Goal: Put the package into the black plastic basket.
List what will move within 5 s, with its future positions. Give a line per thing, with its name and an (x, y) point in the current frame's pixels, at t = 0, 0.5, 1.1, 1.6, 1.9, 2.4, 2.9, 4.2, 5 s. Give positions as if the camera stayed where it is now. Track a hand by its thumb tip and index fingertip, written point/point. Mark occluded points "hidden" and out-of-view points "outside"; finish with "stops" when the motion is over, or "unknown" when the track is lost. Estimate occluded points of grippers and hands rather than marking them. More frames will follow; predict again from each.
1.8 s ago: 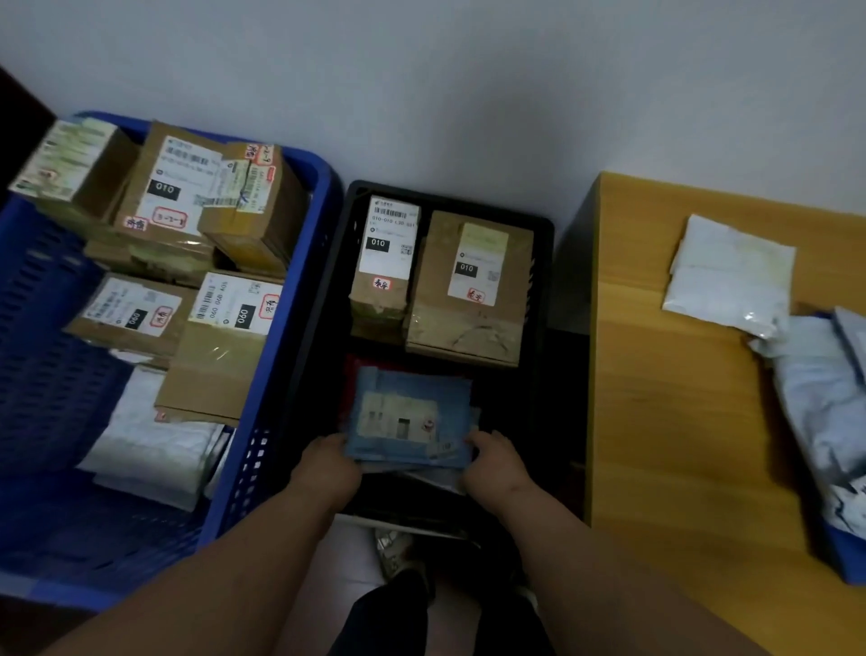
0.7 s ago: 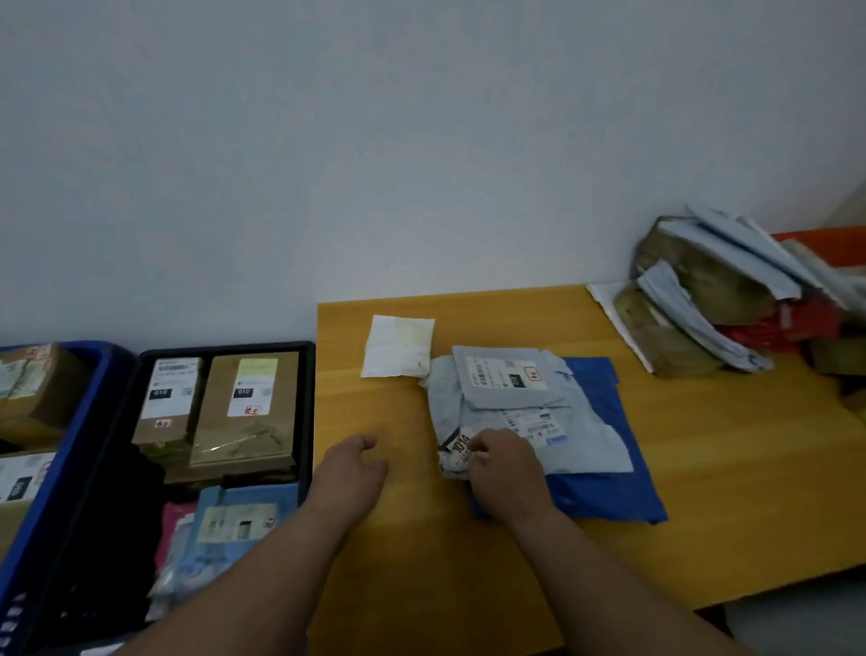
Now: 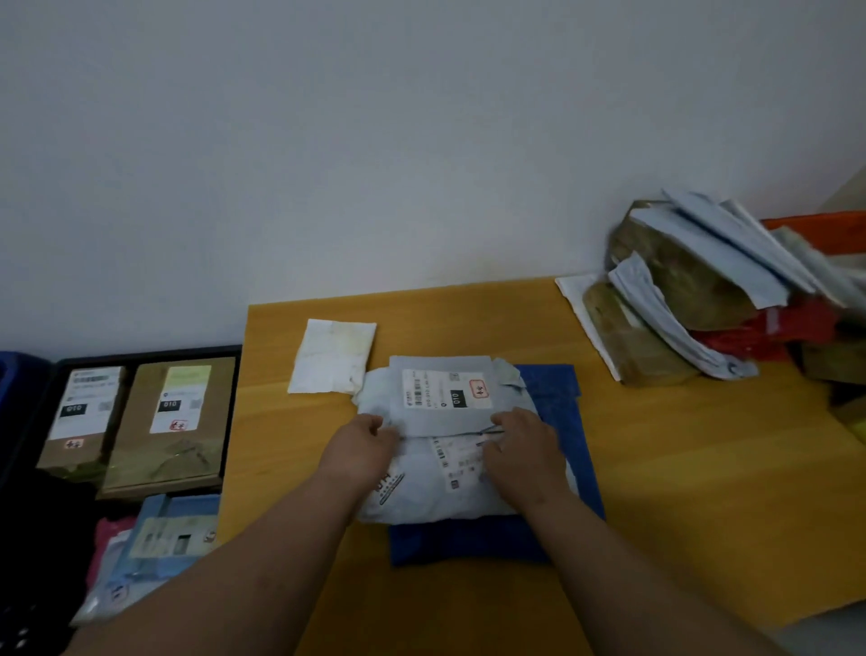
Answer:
small flat grey mailer: (444, 395) (439, 388) (370, 391) (211, 484) (169, 528) (136, 564) (129, 586) (144, 581) (144, 581)
large grey poly mailer: (453, 463) (453, 463) (453, 463) (453, 463) (453, 463) (453, 463) (453, 463) (456, 433) (453, 444)
left hand: (391, 418)/(376, 409) (400, 416)/(408, 406) (291, 438)/(294, 424) (49, 566)/(53, 551) outside/(7, 598) outside/(26, 608) (35, 648)/(49, 618) (334, 481)/(317, 450) (391, 496)/(396, 470)
right hand: (491, 439)/(491, 419) (502, 403)/(502, 404) (431, 401)/(433, 378) (247, 505)/(233, 476) (204, 515)/(192, 500) (141, 559)/(150, 528) (106, 620)/(125, 600) (433, 483)/(436, 446) (498, 468)/(536, 433)

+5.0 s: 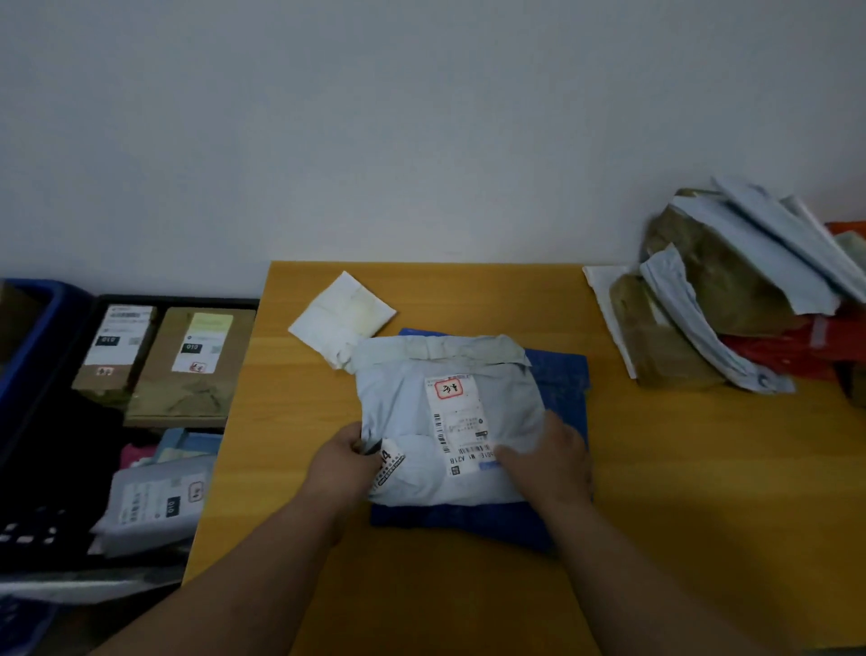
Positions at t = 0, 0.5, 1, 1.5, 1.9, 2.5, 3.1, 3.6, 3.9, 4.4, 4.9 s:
large grey poly mailer: (451, 419) (446, 406) (422, 360) (434, 346) (423, 353) (432, 357) (334, 419) (122, 468) (135, 509) (163, 487) (131, 473)
left hand: (376, 457)/(385, 432) (367, 448)/(371, 431) (435, 333)/(349, 208) (366, 292)/(366, 280) (333, 337)/(353, 313) (316, 367)/(296, 361) (173, 453)/(148, 421) outside outside (55, 535)/(47, 499) (101, 479)/(93, 448)
right hand: (488, 446)/(534, 418) (531, 417)/(532, 401) (518, 353)/(500, 343) (509, 374)/(531, 333) (506, 382)/(477, 400) (517, 368)/(529, 344) (414, 407)/(435, 364) (141, 456)/(153, 432) (131, 503)/(157, 482) (161, 516)/(184, 490) (123, 486)/(142, 467)

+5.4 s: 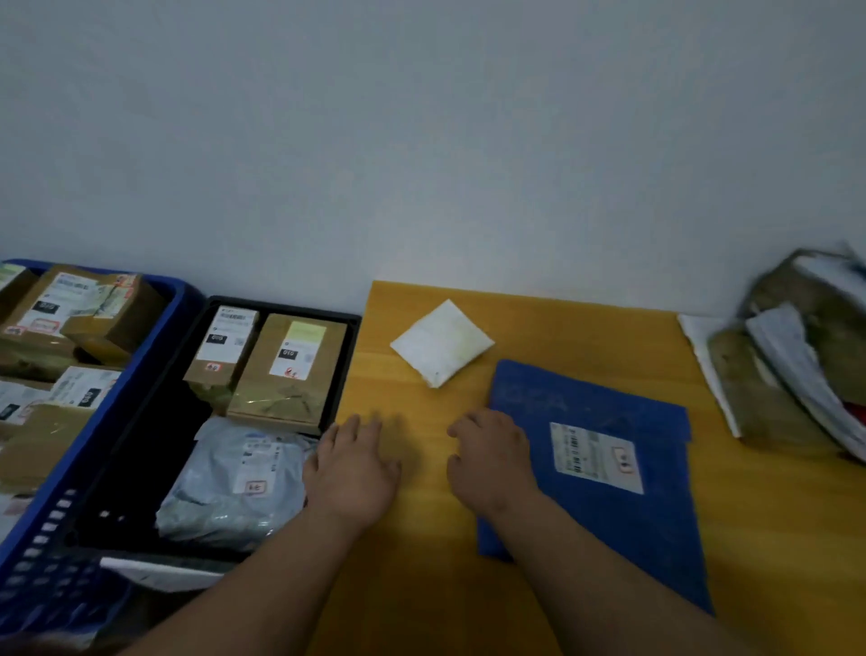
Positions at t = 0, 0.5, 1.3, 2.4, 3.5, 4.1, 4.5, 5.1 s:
large dark blue poly mailer: (595, 473) (562, 466) (555, 474) (541, 492) (384, 498) (215, 524) (201, 550) (215, 519)
left hand: (398, 448)/(377, 409) (518, 510)/(475, 482) (522, 523)/(503, 495) (502, 387)/(455, 386) (318, 426)/(291, 399) (74, 463)/(84, 468) (68, 505)/(74, 508) (129, 453)/(125, 440)
right hand: (454, 446)/(446, 418) (587, 549)/(589, 483) (601, 517)/(602, 502) (660, 469)/(664, 463) (407, 410)/(402, 410) (249, 485)/(298, 443) (202, 514)/(264, 481) (162, 535)/(233, 474)

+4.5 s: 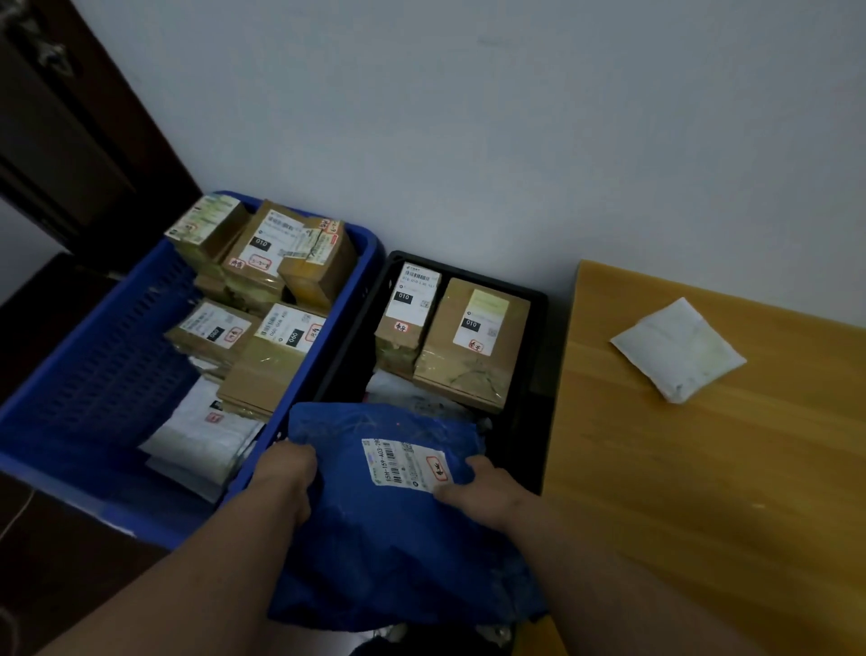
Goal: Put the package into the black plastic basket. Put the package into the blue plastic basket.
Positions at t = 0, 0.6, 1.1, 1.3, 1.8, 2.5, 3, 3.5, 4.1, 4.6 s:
large dark blue poly mailer: (399, 511) (402, 474) (403, 436) stops
small white packet: (678, 349) (678, 349) (678, 349) (678, 349) (678, 349) (678, 349) (679, 339) (679, 341) (661, 387) (641, 375)
left hand: (310, 450)/(306, 451) (338, 403)/(327, 387) (365, 388)/(366, 364) (387, 424)/(390, 391) (381, 466)/(384, 448) (438, 413)/(429, 399) (549, 397)/(532, 381) (596, 395)/(578, 374) (623, 391)/(598, 357) (614, 378)/(621, 392)
right hand: (431, 488)/(468, 460) (391, 499)/(427, 443) (406, 467)/(429, 419) (421, 485)/(425, 449) (403, 503)/(404, 487) (458, 393)/(453, 390) (639, 394)/(661, 346) (663, 384)/(694, 320) (648, 418)/(674, 349) (656, 397)/(666, 369)

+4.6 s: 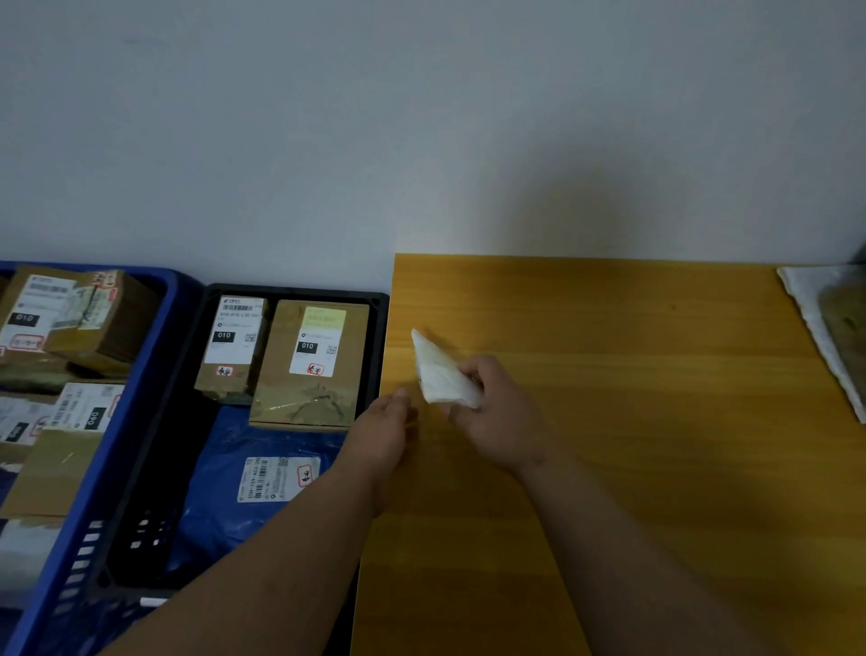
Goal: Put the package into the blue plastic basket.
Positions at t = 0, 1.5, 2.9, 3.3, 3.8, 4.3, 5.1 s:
small white packet: (444, 372) (321, 424) (143, 486) (67, 557) outside outside (10, 588)
left hand: (404, 389)/(421, 399) (266, 444)/(262, 419) (30, 518)/(43, 498) outside outside outside outside
right hand: (444, 400)/(455, 365) (346, 429)/(354, 411) (141, 505)/(142, 506) (70, 568)/(78, 576) outside outside outside/(17, 593)

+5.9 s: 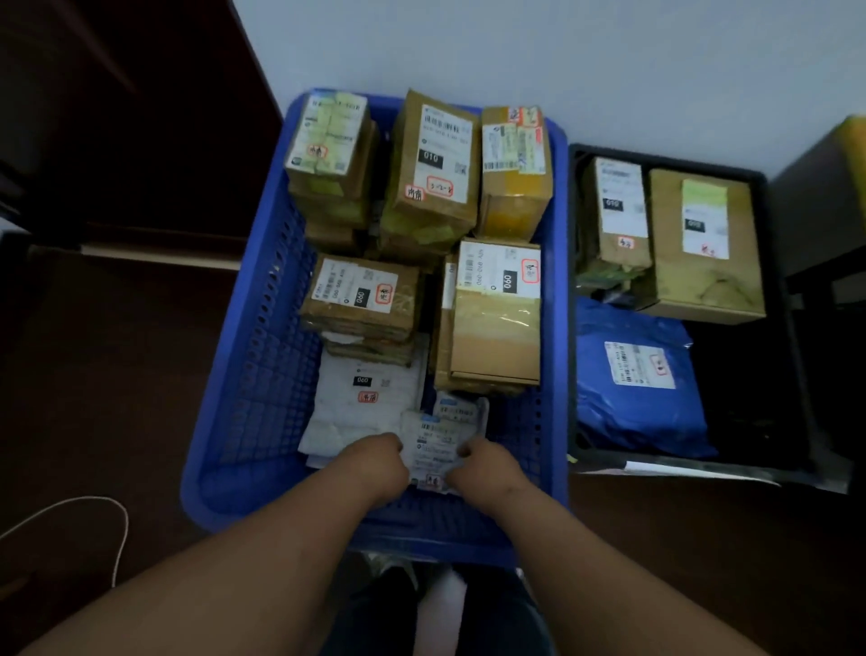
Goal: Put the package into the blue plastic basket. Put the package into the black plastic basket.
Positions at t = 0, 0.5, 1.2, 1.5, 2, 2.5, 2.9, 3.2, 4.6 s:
small white packet: (436, 449) (542, 488) (542, 488) hidden hidden hidden hidden hidden hidden
left hand: (402, 463)/(403, 447) (561, 490)/(527, 452) outside/(816, 474) outside outside outside outside outside outside
right hand: (449, 472)/(457, 450) (613, 487)/(609, 466) outside outside outside outside outside outside outside

